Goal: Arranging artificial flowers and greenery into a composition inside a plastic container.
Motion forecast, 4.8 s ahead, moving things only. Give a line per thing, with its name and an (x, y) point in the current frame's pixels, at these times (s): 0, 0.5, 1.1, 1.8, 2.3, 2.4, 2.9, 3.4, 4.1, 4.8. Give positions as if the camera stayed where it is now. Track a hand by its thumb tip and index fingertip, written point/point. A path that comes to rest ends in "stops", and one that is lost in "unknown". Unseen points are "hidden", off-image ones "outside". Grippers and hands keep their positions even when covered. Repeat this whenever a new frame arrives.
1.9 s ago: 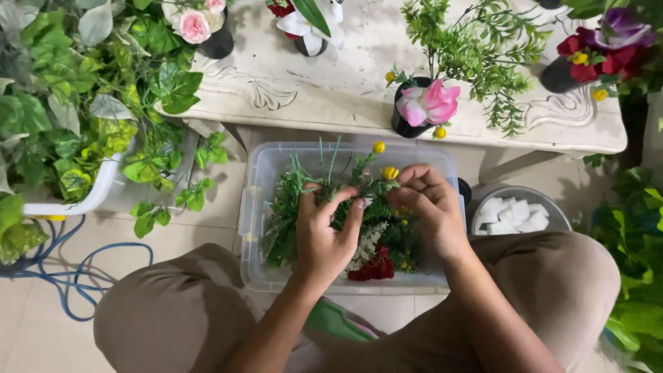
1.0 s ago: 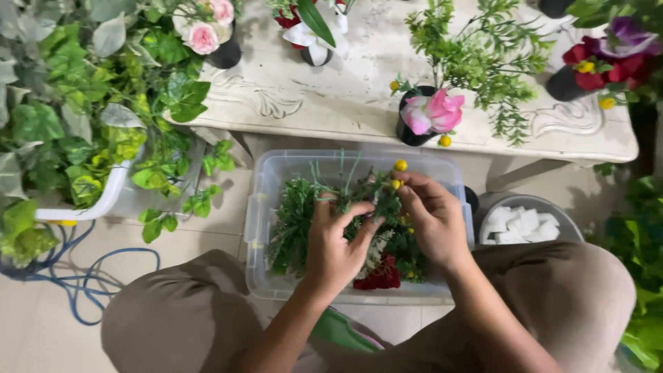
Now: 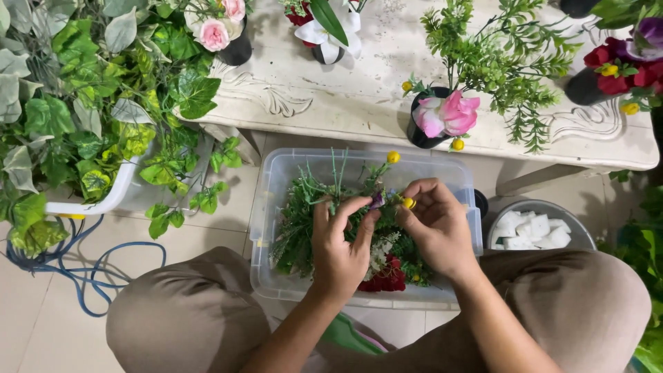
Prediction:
branched green stem with yellow buds: (363, 192) (368, 190) (373, 179) (388, 167) (385, 171) (385, 173) (380, 172) (377, 169) (375, 151) (372, 122)
left hand: (375, 212)/(371, 199) (381, 210)/(379, 201) (387, 205)/(382, 193) (395, 202)/(401, 188) (399, 208)/(400, 195) (399, 210)/(400, 195) (397, 204)/(394, 192) (386, 196)/(388, 184) (383, 176)/(387, 168) (382, 147)/(384, 138)
right hand: (399, 211)/(406, 194) (403, 207)/(409, 191) (407, 199)/(410, 180) (424, 196)/(424, 166) (425, 197)/(423, 168) (428, 197)/(423, 169) (425, 193)/(423, 168) (419, 191)/(419, 169) (418, 176)/(418, 153) (416, 147)/(417, 121)

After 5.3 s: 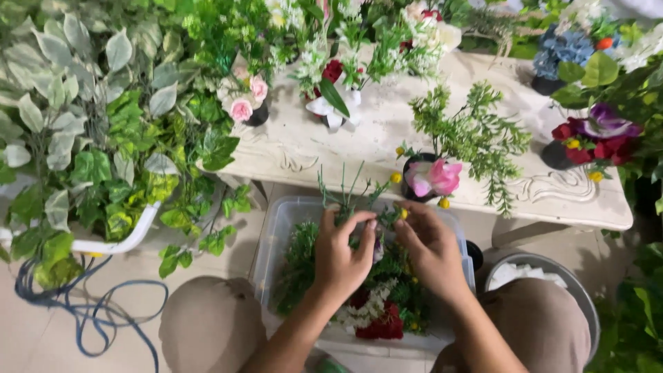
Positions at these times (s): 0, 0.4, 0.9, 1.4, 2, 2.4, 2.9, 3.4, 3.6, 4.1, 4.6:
left hand: (373, 226)/(375, 216) (372, 227)/(372, 217) (371, 222)/(372, 215) (372, 221)/(373, 213) (371, 216)/(372, 207) (371, 212)/(372, 205) (365, 217)/(367, 209) (368, 218)/(368, 210) (368, 217)/(368, 208) (367, 222)/(370, 218) (372, 218)/(370, 218)
right hand: (399, 227)/(397, 204) (398, 224)/(396, 203) (399, 215)/(405, 191) (397, 213)/(400, 195) (399, 211)/(402, 190) (399, 210)/(403, 189) (394, 214)/(394, 193) (394, 216)/(392, 194) (395, 216)/(394, 194) (394, 215)/(390, 198) (390, 216)/(385, 201)

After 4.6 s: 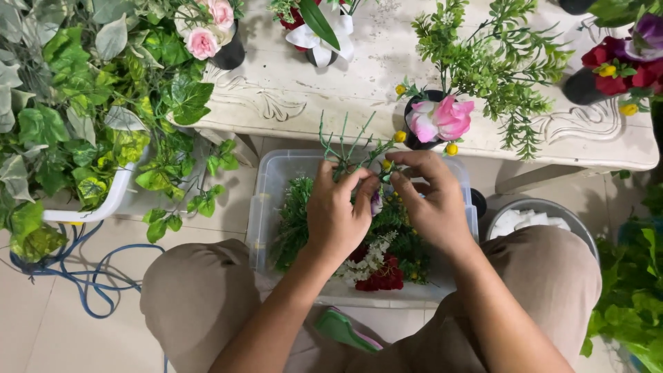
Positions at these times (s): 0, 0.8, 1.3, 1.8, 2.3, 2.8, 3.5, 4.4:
branched green stem with yellow buds: (363, 159) (364, 162) (365, 161) (367, 161) (369, 162) (367, 164) (371, 163) (375, 164)
left hand: (374, 179)/(372, 179) (377, 183)/(375, 178) (373, 180)/(375, 178) (373, 180)/(376, 177) (374, 180)/(378, 177) (370, 182)/(374, 180) (380, 192)/(383, 177) (383, 193)/(385, 178)
right hand: (396, 175)/(391, 157) (405, 180)/(398, 160) (406, 185)/(392, 164) (407, 184)/(391, 161) (406, 181)/(397, 162) (404, 186)/(393, 164) (411, 178)/(400, 159) (413, 175)/(403, 155)

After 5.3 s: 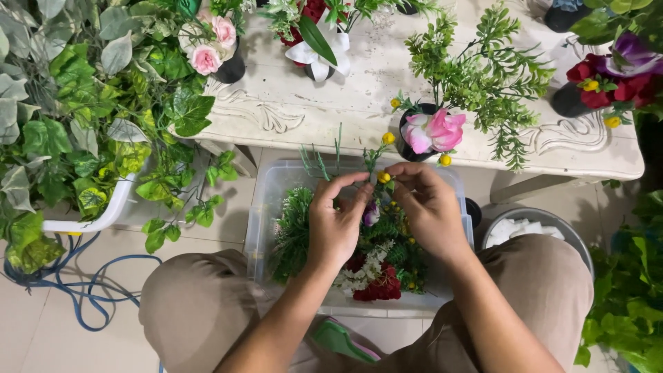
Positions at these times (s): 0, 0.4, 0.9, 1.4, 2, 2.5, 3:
left hand: (368, 188)/(364, 175) (370, 188)/(371, 184) (380, 198)/(374, 190) (376, 195)/(373, 193) (378, 195)/(373, 184) (374, 192)/(371, 170) (383, 195)/(376, 175)
right hand: (399, 190)/(392, 174) (405, 188)/(399, 163) (400, 191)/(401, 156) (397, 191)/(390, 172) (408, 182)/(409, 159) (416, 185)/(408, 159) (400, 188)/(405, 166)

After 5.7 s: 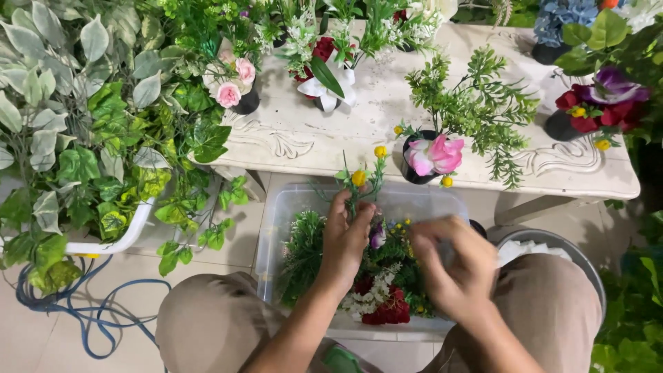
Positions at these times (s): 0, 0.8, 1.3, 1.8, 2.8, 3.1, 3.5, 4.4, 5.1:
branched green stem with yellow buds: (363, 184) (371, 206) (370, 206) (372, 205) (375, 202) (361, 195) (355, 198) (378, 221) (378, 216)
left hand: (370, 211)/(363, 190) (377, 220)/(388, 231) (380, 219)/(389, 228) (376, 221)/(386, 225) (371, 222)/(376, 209) (361, 213)/(366, 202) (353, 217)/(354, 205) (371, 240)/(372, 226) (373, 234)/(372, 220)
right hand: (420, 244)/(418, 235) (391, 220)/(392, 221) (390, 222)/(391, 225) (396, 221)/(392, 226) (398, 218)/(394, 214) (399, 218)/(394, 212) (412, 224)/(408, 218) (410, 268)/(414, 267) (398, 257)/(405, 257)

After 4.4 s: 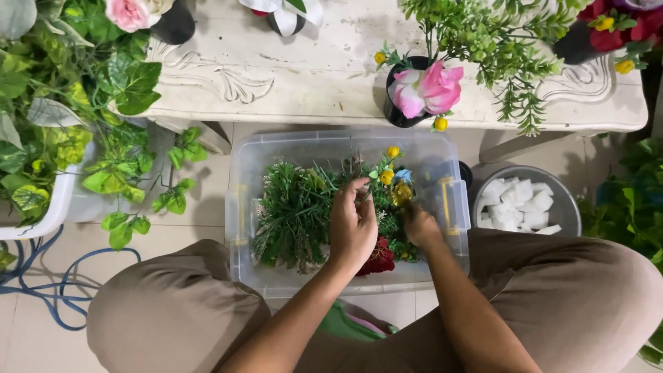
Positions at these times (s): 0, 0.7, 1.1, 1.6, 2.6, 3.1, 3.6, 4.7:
branched green stem with yellow buds: (376, 176) (376, 172) (372, 164) (372, 169) (355, 163) (343, 161) stops
small yellow bud sprig: hidden (398, 202) (407, 182) (409, 174) (399, 161) (379, 152) (377, 155) (394, 159)
left hand: (367, 200)/(369, 183) (370, 194)/(369, 176) (376, 191)/(369, 173) (372, 206)/(374, 178) (375, 191)/(366, 170) (374, 186)/(356, 167) (370, 189)/(355, 169) (353, 208)/(362, 167)
right hand: (406, 216)/(409, 214) (394, 208)/(401, 207) (404, 186)/(406, 180) (405, 172)/(404, 163) (408, 190)/(412, 176) (365, 208)/(371, 217) (368, 217)/(374, 231) (418, 181)/(413, 175)

